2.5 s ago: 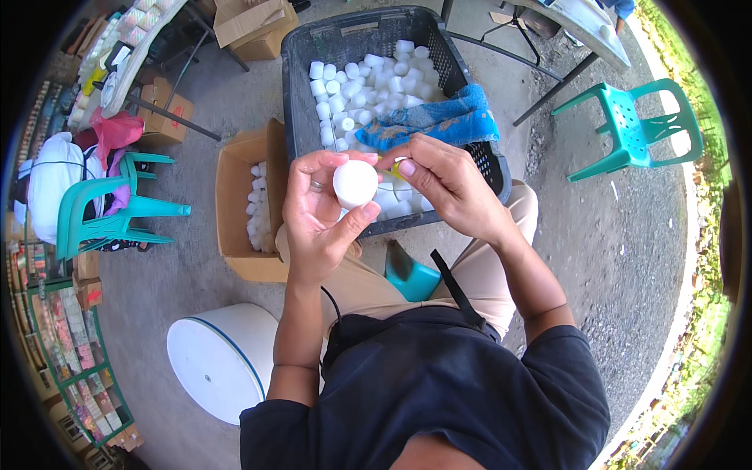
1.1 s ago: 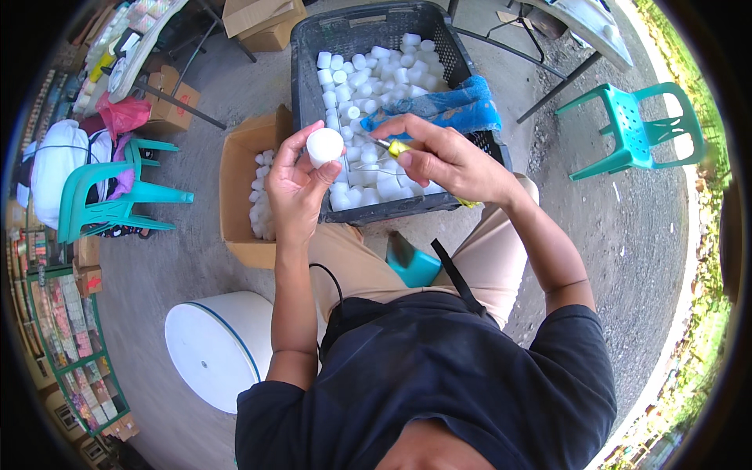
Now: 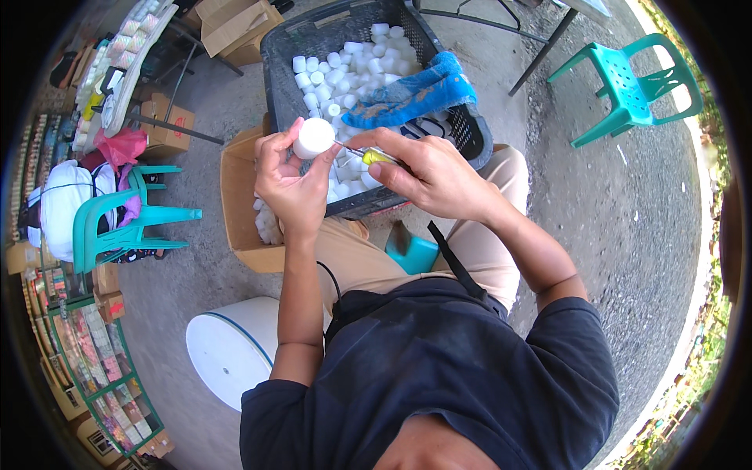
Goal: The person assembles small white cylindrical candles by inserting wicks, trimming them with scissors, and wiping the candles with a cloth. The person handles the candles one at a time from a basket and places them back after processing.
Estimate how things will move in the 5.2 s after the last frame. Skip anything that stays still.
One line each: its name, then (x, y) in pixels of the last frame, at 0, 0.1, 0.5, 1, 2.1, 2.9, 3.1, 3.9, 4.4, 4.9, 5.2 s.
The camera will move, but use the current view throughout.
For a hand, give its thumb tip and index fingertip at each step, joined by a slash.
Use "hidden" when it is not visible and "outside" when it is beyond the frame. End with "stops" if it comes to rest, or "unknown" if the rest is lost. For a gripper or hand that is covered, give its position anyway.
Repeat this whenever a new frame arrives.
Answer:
white cylindrical candle: (314, 137) (316, 137) (318, 160) (331, 163) (333, 171) (334, 174) (333, 174) (334, 170) (330, 165) (353, 189) (351, 189)
yellow utility knife: (385, 161) (388, 162) (379, 151) hidden (348, 156) stops
white wick string: (346, 161) (346, 161) (346, 161) (366, 149) (360, 174) (359, 176) (359, 176) (367, 174) (362, 180) (350, 168) (350, 149)
left hand: (338, 145)/(301, 124) (339, 141)/(303, 121) (309, 134)/(315, 138) (366, 152)/(358, 149) (360, 184)/(324, 149) (358, 188)/(327, 155) (359, 189)/(328, 156) (353, 187)/(313, 148) (345, 180)/(307, 151) (361, 191)/(352, 160) (346, 174)/(345, 160)
right hand: (378, 171)/(358, 146) (379, 169)/(361, 144) (381, 134)/(373, 120) (374, 159)/(349, 119) (384, 172)/(381, 166) (379, 174)/(377, 165) (373, 176)/(372, 166) (379, 169)/(381, 160) (377, 170)/(380, 159) (371, 155)/(354, 151) (374, 139)/(381, 133)

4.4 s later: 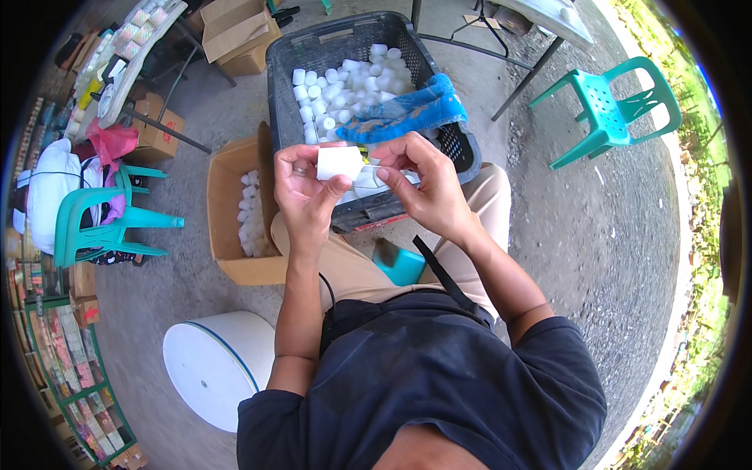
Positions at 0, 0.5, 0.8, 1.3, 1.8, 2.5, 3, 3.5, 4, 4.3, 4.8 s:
white cylindrical candle: (340, 163) (358, 189) (355, 189) (363, 183) (364, 183) (345, 180) (362, 186) (368, 192) (366, 188) (325, 107) (306, 138)
blue-handled scissors: hidden hidden hidden hidden hidden (430, 146) (430, 146) (430, 146) (430, 146) (419, 149) (410, 151)
white wick string: (369, 179) (358, 167) (360, 150) (368, 156) (365, 155) (369, 156) (372, 159) (361, 161) (357, 161) (296, 114) (337, 182)
left hand: (354, 178)/(318, 149) (366, 191)/(357, 163) (352, 174)/(352, 162) (360, 154)/(364, 155) (358, 155)/(358, 153) (371, 161)/(361, 158) (374, 161)/(372, 164) (351, 152)/(365, 153) (344, 156)/(350, 150) (320, 103)/(322, 81) (301, 140)/(317, 124)
right hand: (381, 172)/(385, 162) (378, 157)/(363, 152) (381, 143)/(388, 138) (386, 162)/(386, 155) (373, 161)/(375, 155) (374, 156)/(372, 158) (375, 158)/(377, 159) (371, 166)/(377, 165) (373, 161)/(378, 153) (351, 108)/(355, 100) (410, 152)/(413, 144)

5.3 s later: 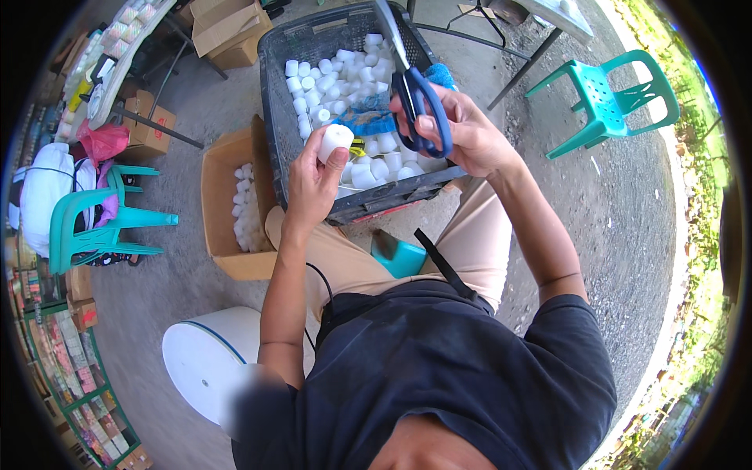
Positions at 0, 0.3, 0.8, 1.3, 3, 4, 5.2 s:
white cylindrical candle: (335, 142) (340, 153) (351, 159) (305, 130) hidden hidden hidden
blue-handled scissors: (410, 85) (418, 104) (448, 110) (409, 107) (352, 84) (401, 115) (386, 149)
blue towel: (376, 113) (376, 113) (376, 113) (376, 113) (376, 113) (376, 113) (418, 92)
white wick string: (350, 188) (353, 190) (349, 176) (345, 163) (326, 122) (332, 154) (290, 168)
left hand: (344, 149)/(337, 133) (348, 156)/(349, 142) (360, 164)/(358, 148) (297, 135)/(314, 115) (337, 127)/(330, 101) (327, 120)/(335, 121) (295, 91)/(293, 88)
right hand: (414, 125)/(396, 112) (390, 132)/(385, 108) (401, 143)/(399, 120) (393, 153)/(387, 132) (348, 125)/(348, 101) (389, 130)/(407, 140) (341, 126)/(337, 122)

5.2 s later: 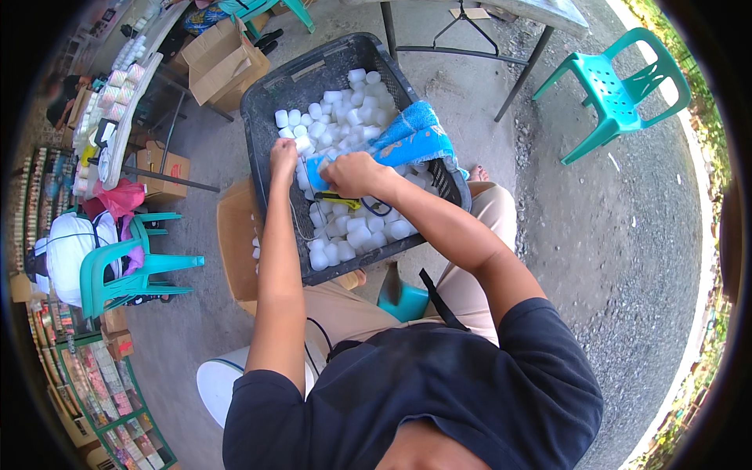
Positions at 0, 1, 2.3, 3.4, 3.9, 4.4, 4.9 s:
white cylindrical candle: hidden hidden (323, 142) hidden hidden (264, 175) (276, 197)
blue towel: (397, 145) (398, 147) (388, 138) (373, 150) (360, 166) (382, 161) (382, 161)
left hand: (288, 144)/(287, 140) (309, 136)/(338, 145) (332, 152)/(320, 131) (332, 149)/(327, 137) (320, 139)/(325, 139) (245, 184)/(264, 171) (255, 198)/(273, 190)
right hand: (331, 183)/(329, 179) (350, 152)/(345, 129) (353, 129)/(336, 126) (339, 122)/(334, 105) (331, 139)/(326, 130) (303, 173)/(303, 166) (325, 201)/(326, 199)

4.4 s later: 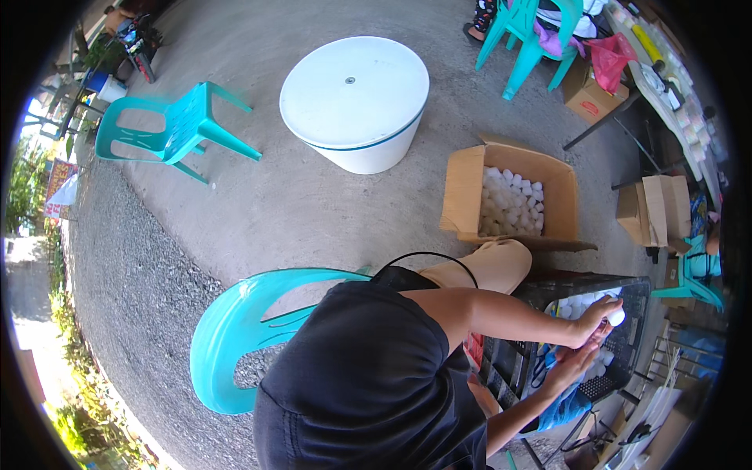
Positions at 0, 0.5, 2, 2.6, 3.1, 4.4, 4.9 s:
white cylindrical candle: (615, 315) (603, 332) (580, 344) (590, 361) (565, 368) (557, 369) (559, 369)
white wick string: hidden hidden (581, 368) (578, 377) (552, 373) (545, 370) (576, 375)
left hand: (619, 299)/(614, 311) (613, 317)/(607, 328) (565, 353)/(594, 349) (579, 374)/(603, 346) (567, 375)/(582, 362) (577, 372)/(573, 372) (575, 371)/(578, 368)
right hand: (599, 347)/(597, 332) (577, 357)/(575, 352) (580, 372)/(586, 375) (572, 380)/(579, 384) (571, 388)/(588, 380) (561, 388)/(565, 390) (569, 384)/(573, 386)

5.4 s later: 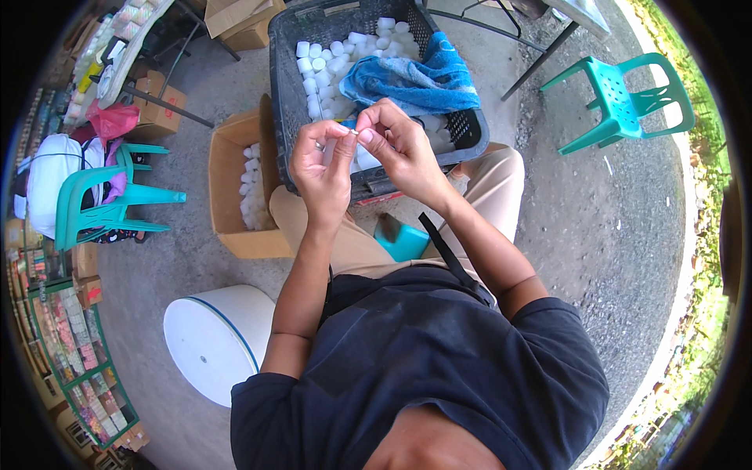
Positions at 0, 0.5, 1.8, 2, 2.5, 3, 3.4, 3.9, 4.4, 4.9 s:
white cylindrical candle: (333, 153) (338, 156) (254, 117) (302, 124) (326, 130) (329, 134) (334, 142) (318, 138) (264, 115) (244, 141)
blue-handled scissors: (389, 133) (389, 133) (389, 133) (392, 133) (377, 27) (421, 57) (389, 86) (381, 81) (335, 158) (336, 133)
white wick string: (354, 133) (351, 130) (318, 162) (331, 151) hidden hidden hidden hidden (312, 125) (304, 173)
left hand: (349, 133)/(342, 131) (345, 128)/(339, 127) (248, 122)/(271, 98) (297, 129)/(309, 112) (327, 134)/(334, 121) (335, 140)/(338, 120) (335, 144)/(337, 122) (308, 140)/(327, 115) (252, 131)/(266, 94) (218, 157)/(246, 138)
right hand: (357, 137)/(361, 132) (355, 139)/(360, 133) (394, 117)/(384, 104) (397, 127)/(391, 112) (369, 84)/(370, 12) (382, 107)/(389, 45) (385, 117)/(366, 68) (374, 113)/(361, 68) (339, 161)/(320, 169) (323, 133)/(331, 141)

